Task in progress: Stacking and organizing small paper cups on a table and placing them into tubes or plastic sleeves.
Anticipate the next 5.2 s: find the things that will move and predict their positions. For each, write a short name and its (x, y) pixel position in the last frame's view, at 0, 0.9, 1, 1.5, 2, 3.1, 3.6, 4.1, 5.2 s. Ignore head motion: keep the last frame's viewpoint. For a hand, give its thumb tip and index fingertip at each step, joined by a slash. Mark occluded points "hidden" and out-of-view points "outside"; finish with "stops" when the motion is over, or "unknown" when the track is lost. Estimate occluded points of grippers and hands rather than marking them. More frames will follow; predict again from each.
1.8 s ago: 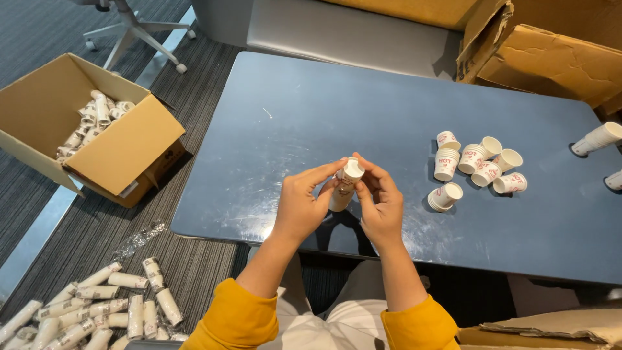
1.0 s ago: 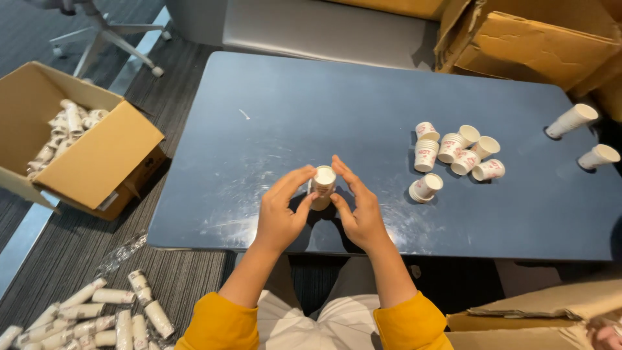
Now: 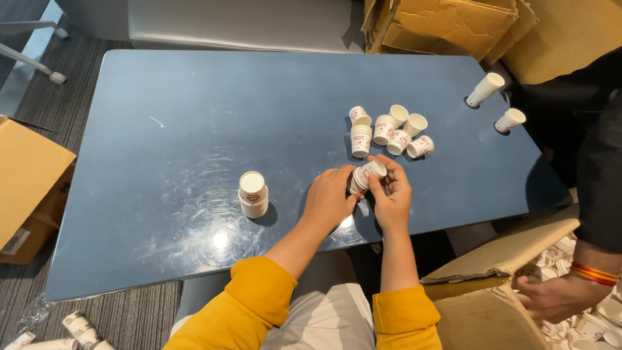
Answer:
white paper cup with red print: (372, 172) (376, 172) (385, 169) (376, 181) (254, 172) (247, 180) stops
white paper cup with red print: hidden (356, 182) (359, 177) (356, 178) (352, 180) (352, 180) (355, 175) (366, 169) (356, 190)
left hand: (362, 195)/(354, 172) (362, 196)/(352, 178) (360, 196)/(350, 174) (349, 201)/(359, 177) (239, 187)/(239, 163) (232, 198)/(234, 180) (349, 201)/(339, 161) (350, 198)/(338, 167) (347, 202)/(341, 184)
right hand: (369, 175)/(376, 157) (376, 175)/(383, 157) (385, 173)/(392, 156) (376, 187)/(393, 172) (270, 180)/(275, 156) (275, 193)/(279, 167) (348, 178)/(360, 159) (368, 173)/(374, 155) (366, 195)/(368, 180)

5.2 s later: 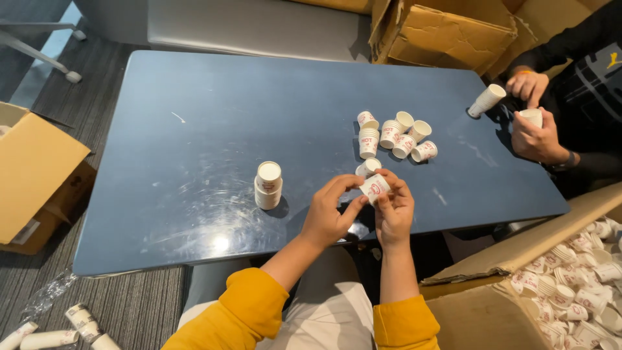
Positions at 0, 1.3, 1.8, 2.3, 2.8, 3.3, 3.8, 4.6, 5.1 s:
white paper cup with red print: (374, 188) (271, 166) (267, 163) (267, 163) (267, 163) (267, 163) (267, 163) hidden hidden
white paper cup with red print: (368, 168) (368, 168) (368, 168) (372, 166) (370, 168) (398, 164) (309, 153) (275, 165) (271, 163)
left hand: (366, 198)/(361, 181) (258, 177)/(260, 157) (256, 190)/(246, 167) (369, 187)/(359, 150) (366, 184)/(359, 162) (368, 185)/(359, 152) (293, 172)/(296, 145) (258, 177)/(261, 157) (270, 190)/(278, 179)
right hand: (383, 195)/(384, 180) (278, 177)/(277, 159) (346, 162)/(355, 147) (369, 167)/(376, 156) (373, 168)/(378, 159) (405, 164)/(408, 160) (327, 163)/(333, 147) (281, 178)/(284, 157) (367, 166)/(377, 149)

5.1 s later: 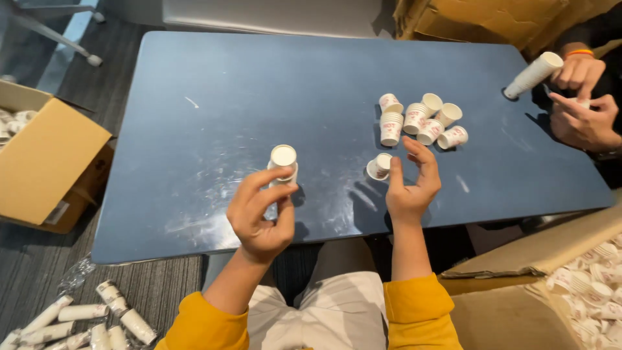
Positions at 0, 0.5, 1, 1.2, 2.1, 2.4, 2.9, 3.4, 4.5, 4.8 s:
white paper cup with red print: (380, 166) (386, 164) (290, 153) (282, 158) (290, 164) (290, 164) (290, 164) (290, 164) (290, 164) hidden
short stack of paper cups: (391, 128) (391, 128) (391, 128) (391, 128) (391, 128) (393, 135) (400, 140) (391, 144) (390, 150) (389, 152)
white paper cup with red print: hidden hidden hidden hidden hidden hidden hidden (428, 136) (372, 159) (299, 154)
left hand: (285, 190)/(294, 179) (376, 186)/(384, 160) (279, 161)/(281, 143) (270, 162)/(272, 147) (337, 188)/(342, 173) (385, 141)/(382, 115) (391, 145)/(390, 129) (385, 150)/(381, 140) (368, 187)/(360, 156) (285, 168)/(284, 144)
right hand: (387, 163)/(399, 145) (381, 173)/(390, 154) (302, 163)/(302, 133) (291, 167)/(288, 138) (396, 132)/(413, 118) (380, 143)/(408, 130) (410, 142)/(420, 130) (441, 139)/(442, 127) (386, 163)/(389, 139) (312, 162)/(314, 138)

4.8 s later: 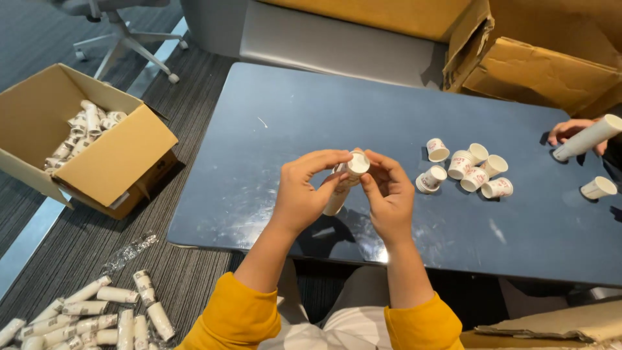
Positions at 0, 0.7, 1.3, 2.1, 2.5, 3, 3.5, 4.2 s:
short stack of paper cups: (430, 181) (430, 181) (430, 181) (428, 179) (434, 179) hidden hidden (416, 184)
white paper cup with red print: (355, 166) (341, 177) (336, 175) (336, 175) (336, 175) (336, 175) (336, 175) hidden
white paper cup with red print: (433, 176) (433, 176) (433, 176) (462, 175) (455, 181) (431, 187) (396, 181) (341, 172)
left hand: (344, 174)/(348, 153) (332, 183)/(334, 168) (409, 206)/(410, 173) (426, 193)/(421, 167) (425, 188)/(436, 164) (428, 195)/(432, 173) (383, 186)/(396, 158) (325, 174)/(334, 152)
right hand: (365, 175)/(370, 154) (347, 184)/(348, 169) (425, 181)/(445, 165) (456, 181)/(472, 168) (459, 190)/(465, 173) (442, 193)/(443, 176) (406, 192)/(411, 171) (345, 182)/(351, 161)

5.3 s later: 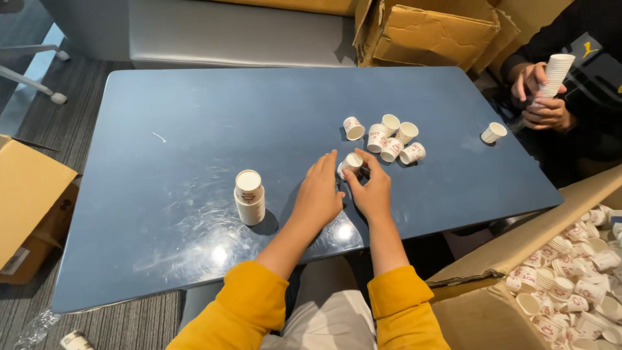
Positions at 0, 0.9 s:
white paper cup with red print: (352, 163) (369, 160)
left hand: (341, 192)/(335, 153) (350, 184)/(341, 156)
right hand: (345, 171)/(357, 150) (364, 165)/(376, 148)

